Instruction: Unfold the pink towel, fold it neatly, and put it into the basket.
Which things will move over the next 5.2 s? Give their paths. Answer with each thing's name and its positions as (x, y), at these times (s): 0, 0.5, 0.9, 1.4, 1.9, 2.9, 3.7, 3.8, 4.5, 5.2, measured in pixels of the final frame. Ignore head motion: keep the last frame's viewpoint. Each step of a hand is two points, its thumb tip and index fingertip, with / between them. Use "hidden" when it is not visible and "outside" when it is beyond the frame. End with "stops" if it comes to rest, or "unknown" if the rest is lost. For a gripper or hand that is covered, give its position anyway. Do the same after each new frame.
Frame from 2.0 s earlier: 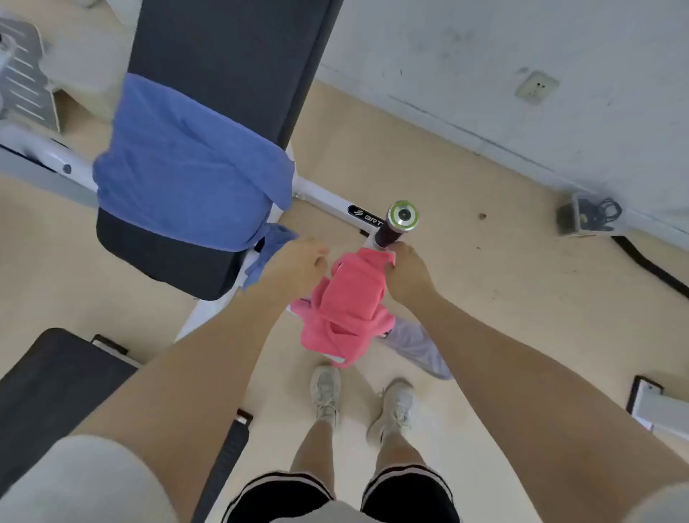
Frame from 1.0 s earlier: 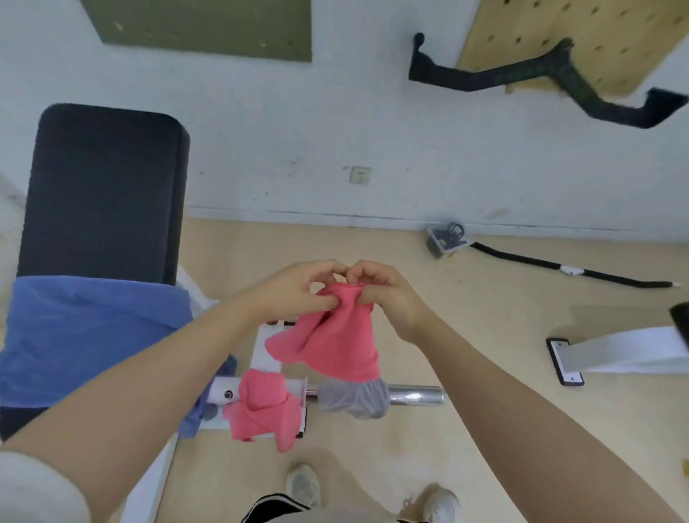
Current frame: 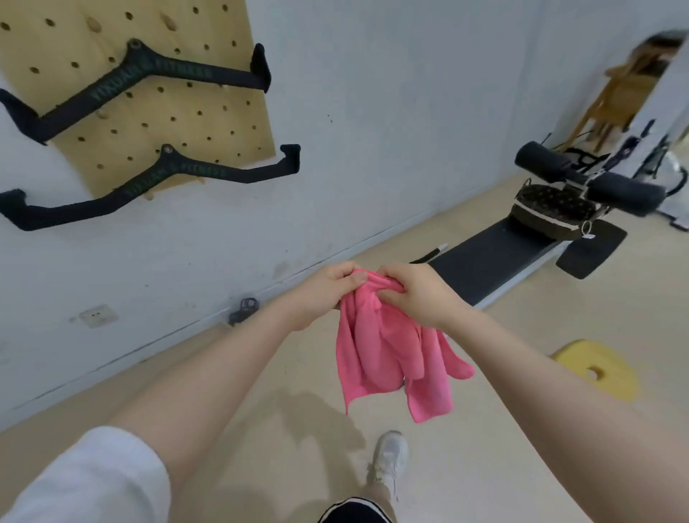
pink towel: (388, 345) (437, 217) (471, 208) (483, 195) (468, 227) (505, 257) (496, 273) (498, 272) (493, 280) (476, 286)
left hand: (363, 276)/(367, 288) (448, 190)/(445, 199) (461, 204)/(451, 205) (464, 194)/(466, 197) (474, 246)/(478, 241) (487, 282)/(478, 281) (456, 272)/(461, 278) (453, 274)/(459, 279) (459, 287)/(456, 290) (442, 289)/(436, 297)
right hand: (380, 291)/(378, 289) (457, 194)/(456, 197) (477, 194)/(482, 191) (499, 178)/(489, 184) (498, 227)/(493, 232) (502, 269)/(495, 270) (467, 257)/(464, 258) (472, 256)/(468, 258) (459, 260)/(457, 264) (432, 269)/(428, 271)

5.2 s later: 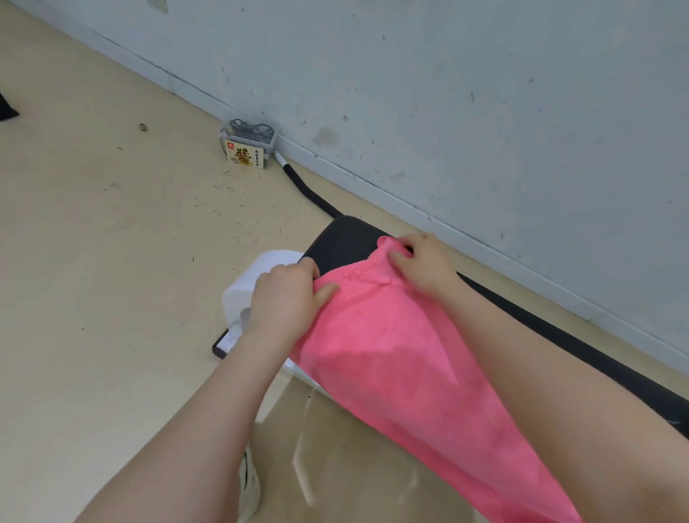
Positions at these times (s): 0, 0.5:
pink towel: (415, 377) (378, 339)
left hand: (334, 275)/(313, 276) (288, 245)/(303, 232)
right hand: (389, 246)/(389, 252) (385, 208)/(369, 194)

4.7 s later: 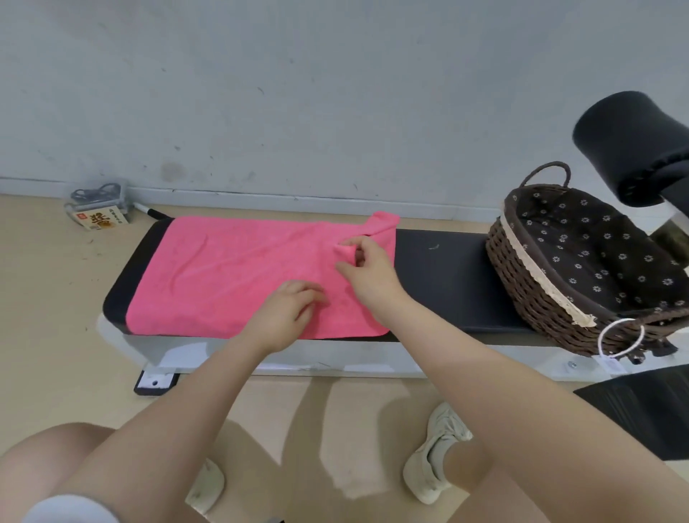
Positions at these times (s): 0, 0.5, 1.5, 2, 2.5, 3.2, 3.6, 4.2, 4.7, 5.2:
pink towel: (269, 272) (258, 265) (245, 277) (285, 273) (291, 271) (308, 271) (306, 247) (350, 199) (356, 134) (349, 248)
left hand: (314, 305)/(324, 305) (154, 323)/(153, 308) (189, 261)/(182, 255) (279, 266)/(280, 262) (292, 263)/(293, 264) (275, 200)/(283, 210) (214, 183)/(226, 173) (184, 45)/(203, 39) (234, 84)/(242, 71) (260, 258)/(261, 261)
right hand: (337, 262)/(338, 247) (238, 293)/(227, 286) (266, 255)/(263, 256) (292, 261)/(289, 261) (295, 261)/(297, 251) (339, 291)/(336, 261) (399, 274)/(390, 268) (518, 102)/(533, 74) (474, 103)/(487, 103) (440, 274)/(438, 263)

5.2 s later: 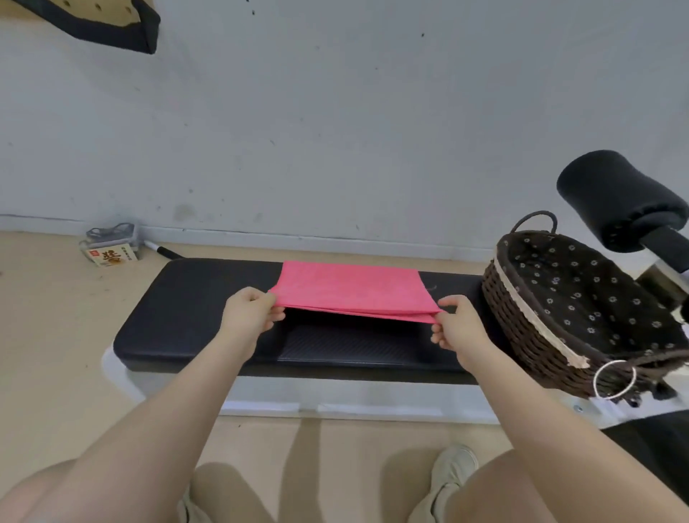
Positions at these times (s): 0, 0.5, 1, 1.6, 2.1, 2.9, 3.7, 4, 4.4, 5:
pink towel: (353, 290) (357, 324) (369, 331) (368, 322) (364, 318) (375, 313) (370, 314) (373, 315) (380, 310) (330, 300)
left hand: (269, 298)/(270, 301) (262, 372)/(282, 352) (280, 367)/(273, 368) (297, 284)/(302, 290) (301, 273)/(295, 284) (343, 307)/(344, 285) (359, 331)/(344, 282) (389, 339)/(378, 290) (391, 342)/(379, 283) (314, 266)/(333, 272)
right hand: (440, 316)/(438, 305) (433, 383)/(435, 386) (466, 360)/(466, 363) (446, 290)/(430, 296) (438, 283)/(437, 286) (335, 300)/(337, 281) (427, 310)/(437, 313) (431, 302)/(437, 309) (423, 290)/(417, 277) (315, 277)/(309, 274)

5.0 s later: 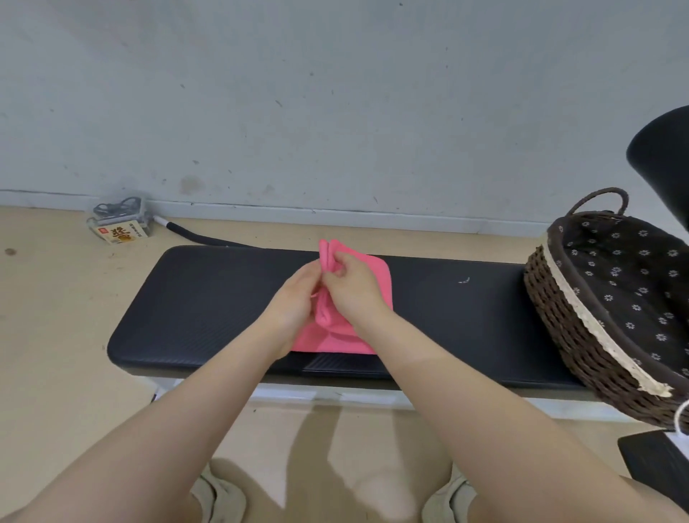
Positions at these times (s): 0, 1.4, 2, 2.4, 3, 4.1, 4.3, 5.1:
pink towel: (344, 302) (340, 312) (367, 312) (348, 312) (328, 317) (543, 270) (623, 249) (606, 269)
left hand: (325, 262)/(349, 268) (331, 329)/(313, 271) (370, 346)/(348, 286) (356, 351)/(355, 288) (321, 290)/(325, 255) (495, 270)/(488, 239) (570, 246)/(557, 226) (569, 258)/(568, 257)
right hand: (327, 274)/(320, 269) (338, 332)/(373, 274) (390, 310)/(397, 303) (357, 307)/(349, 286) (334, 311)/(328, 300) (566, 279)/(553, 226) (638, 249)/(641, 209) (611, 263)/(636, 250)

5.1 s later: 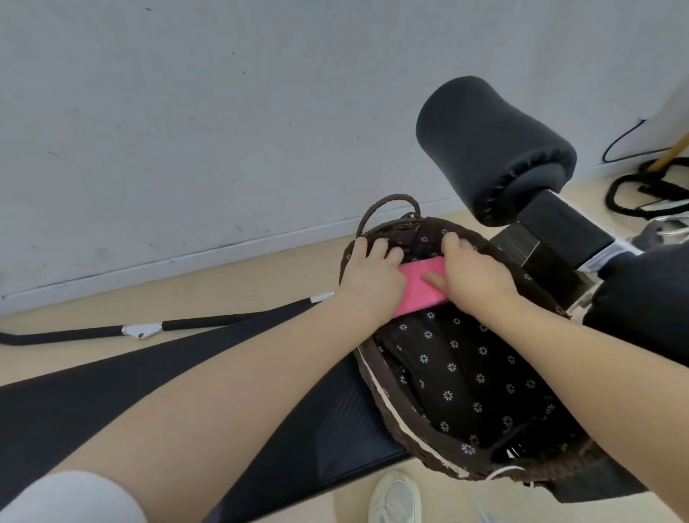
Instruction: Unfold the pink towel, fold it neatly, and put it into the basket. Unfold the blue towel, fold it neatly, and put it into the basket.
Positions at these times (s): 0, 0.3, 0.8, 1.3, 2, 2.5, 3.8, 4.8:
pink towel: (418, 286) (403, 287) (388, 299) (375, 328) hidden hidden hidden hidden
left hand: (378, 285)/(382, 279) (398, 324)/(396, 301) (355, 310)/(354, 287) (105, 425)/(119, 388) unknown
right hand: (428, 272)/(449, 250) (442, 314)/(408, 276) (413, 272)/(396, 261) (160, 386)/(167, 379) unknown

